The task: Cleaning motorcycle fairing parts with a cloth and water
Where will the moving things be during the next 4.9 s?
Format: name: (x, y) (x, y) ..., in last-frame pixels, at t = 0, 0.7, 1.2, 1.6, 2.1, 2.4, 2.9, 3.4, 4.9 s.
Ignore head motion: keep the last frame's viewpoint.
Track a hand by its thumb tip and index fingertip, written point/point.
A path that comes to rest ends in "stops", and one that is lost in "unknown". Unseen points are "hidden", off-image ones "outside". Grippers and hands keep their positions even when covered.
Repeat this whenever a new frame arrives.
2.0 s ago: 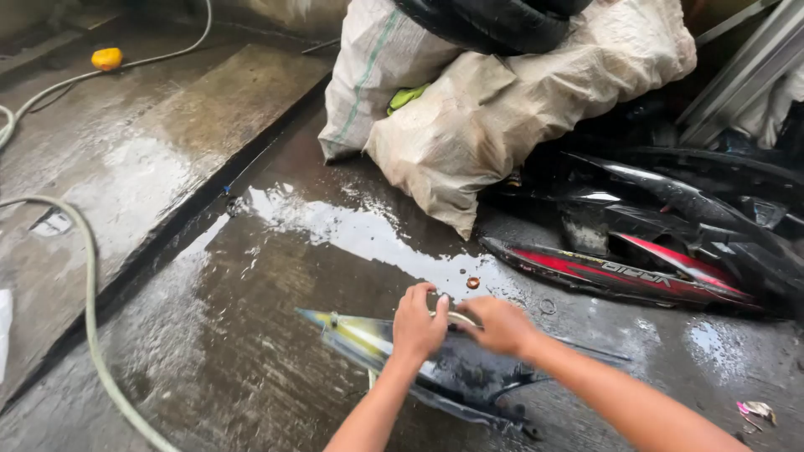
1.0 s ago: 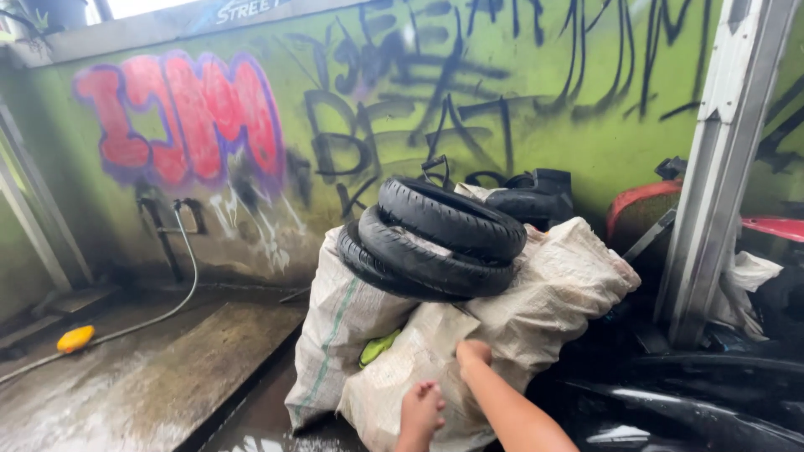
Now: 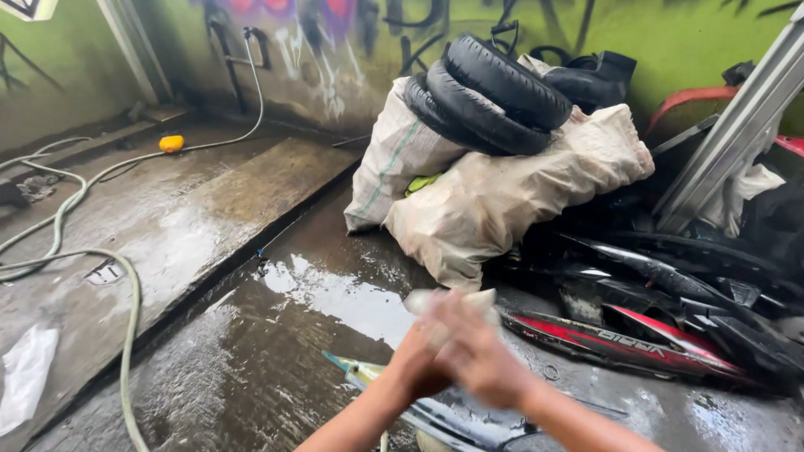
beige chamois cloth: (450, 309) (418, 444) (379, 424) (391, 418) (378, 404) (356, 379) (414, 406) (528, 378) (569, 358)
pointed grey and teal fairing panel: (446, 414) (446, 414) (446, 414) (446, 414) (446, 414) (446, 414) (446, 414) (459, 439) (455, 402)
left hand: (471, 341)/(476, 305) (428, 378)/(430, 371) (427, 384)/(419, 381) (443, 432)/(442, 400) (451, 409)/(437, 391) (437, 396)/(424, 379) (442, 383)/(430, 380) outside/(462, 447) (441, 407)/(452, 408)
right hand: (439, 346)/(416, 317) (473, 341)/(451, 360) (448, 370)/(468, 330) (464, 434)/(458, 413) (488, 401)/(448, 386) (468, 435)/(440, 376) (448, 437)/(440, 373) (534, 354)/(530, 331) (577, 356)/(581, 322)

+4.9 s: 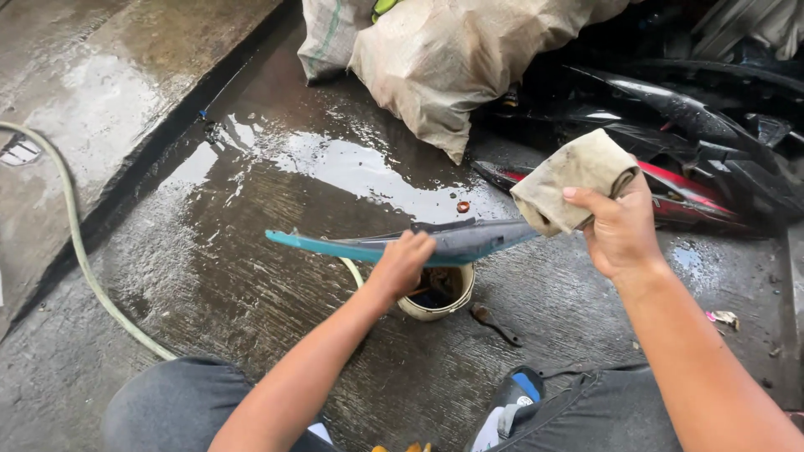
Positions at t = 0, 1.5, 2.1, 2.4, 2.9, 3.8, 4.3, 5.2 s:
beige chamois cloth: (573, 182) (524, 231) (503, 252) (502, 249) (494, 281) (429, 301) (424, 312) (416, 356)
pointed grey and teal fairing panel: (433, 242) (420, 262) (425, 257) (415, 255) (411, 235) (396, 229) (396, 234) (391, 239)
left hand: (421, 247)/(432, 248) (395, 289)/(377, 281) (385, 237)/(374, 239) (381, 310)/(382, 314) (410, 312)/(403, 300) (408, 303)/(406, 300) (406, 308)/(407, 307) (401, 303)/(406, 306)
right hand: (572, 195)/(585, 157) (519, 242)/(527, 212) (505, 252)/(506, 217) (503, 255)/(496, 213) (491, 290)/(483, 278) (436, 303)/(429, 297) (446, 323)/(426, 310) (425, 358)/(412, 352)

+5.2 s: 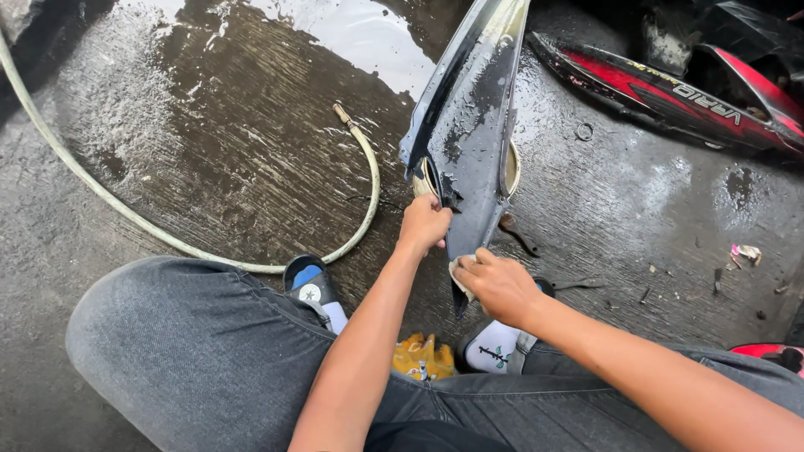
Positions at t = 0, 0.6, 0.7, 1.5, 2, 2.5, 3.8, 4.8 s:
beige chamois cloth: (461, 275) (474, 363) (469, 346) (517, 228) (472, 329) (468, 309) (495, 191) (462, 198)
left hand: (442, 215)/(445, 219) (442, 212)/(440, 216) (443, 214)/(443, 217) (446, 213)/(447, 217) (446, 213)/(447, 215) (443, 215)/(445, 216) (445, 209)/(445, 212) (408, 162)/(390, 161)
right hand: (471, 279)/(457, 271) (483, 361)/(464, 361) (489, 344)/(467, 347) (490, 240)/(488, 242) (485, 328)/(466, 332) (484, 326)/(457, 310) (490, 221)/(486, 197) (461, 202)/(451, 172)

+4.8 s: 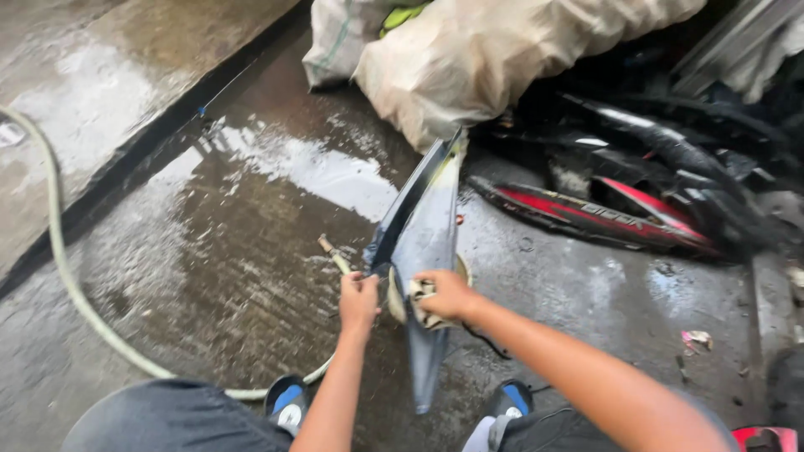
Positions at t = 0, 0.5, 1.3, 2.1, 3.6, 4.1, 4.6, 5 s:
beige chamois cloth: (425, 303) (433, 319) (395, 272) (400, 249) (392, 282) (397, 276) (423, 248) (400, 254)
pointed grey and teal fairing panel: (423, 257) (427, 261) (424, 271) stops
left hand: (375, 275)/(361, 276) (373, 269)/(362, 270) (373, 286)/(361, 273) (359, 274)/(365, 262) (372, 276)/(370, 271) (374, 281)/(373, 275) (385, 286)/(368, 279) (386, 287)/(371, 279)
right hand: (424, 306)/(413, 281) (431, 328)/(418, 310) (408, 286)/(387, 274) (408, 265)/(393, 235) (410, 281)/(391, 280) (403, 277)/(396, 278) (424, 247)/(430, 225) (400, 265)/(400, 243)

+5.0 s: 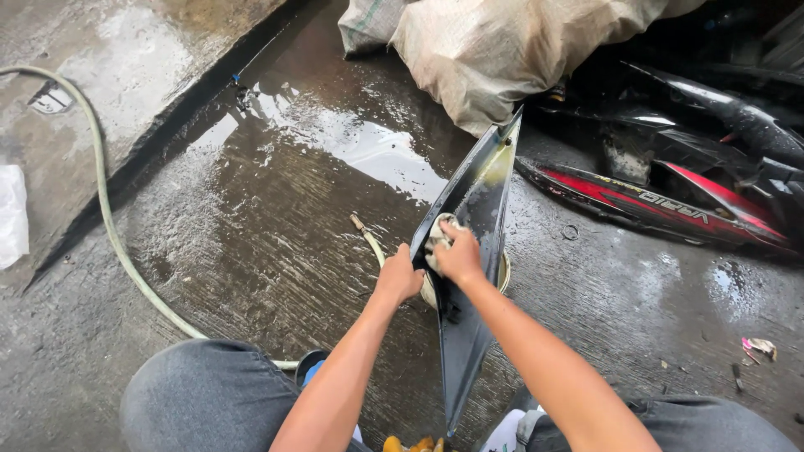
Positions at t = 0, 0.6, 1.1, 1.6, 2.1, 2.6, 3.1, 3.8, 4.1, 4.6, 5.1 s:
beige chamois cloth: (440, 237) (425, 249) (448, 203) (445, 210) (464, 214) (453, 233) (440, 261) (444, 287) (455, 265) (487, 192) (464, 226)
right hand: (439, 249)/(440, 226) (440, 262)/(418, 247) (461, 210)/(445, 198) (453, 223)/(442, 207) (461, 226)/(459, 213) (457, 246)/(447, 235) (453, 272)/(439, 266) (463, 296)/(451, 301) (461, 268)/(458, 274) (495, 212)/(482, 198) (473, 249)/(460, 234)

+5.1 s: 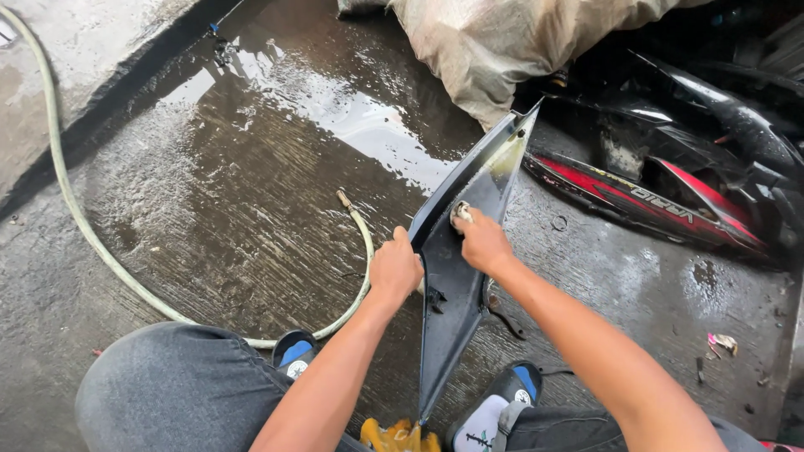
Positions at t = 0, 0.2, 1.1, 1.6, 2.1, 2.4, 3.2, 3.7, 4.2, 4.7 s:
beige chamois cloth: (461, 215) (449, 232) (471, 199) (449, 218) (475, 228) (449, 233) (484, 259) (465, 286) (508, 265) (494, 253)
pointed grey and teal fairing panel: (459, 251) (458, 252) (459, 257) (458, 253) (460, 254) (465, 255) (462, 259) (464, 262) (462, 269) (469, 264)
left hand: (411, 254)/(400, 245) (412, 253)/(399, 244) (416, 254)/(404, 247) (419, 254)/(407, 247) (417, 256)/(406, 249) (418, 256)/(406, 246) (421, 258)/(410, 249) (417, 256)/(413, 247) (430, 252)/(432, 246) (441, 249)/(445, 248)
right hand: (469, 239)/(456, 223) (459, 253)/(444, 238) (466, 220)/(459, 207) (457, 234)/(453, 223) (476, 225)/(464, 207) (461, 257)/(444, 243) (476, 251)/(470, 244) (465, 305)/(464, 300) (493, 260)/(497, 247) (495, 266)/(497, 264)

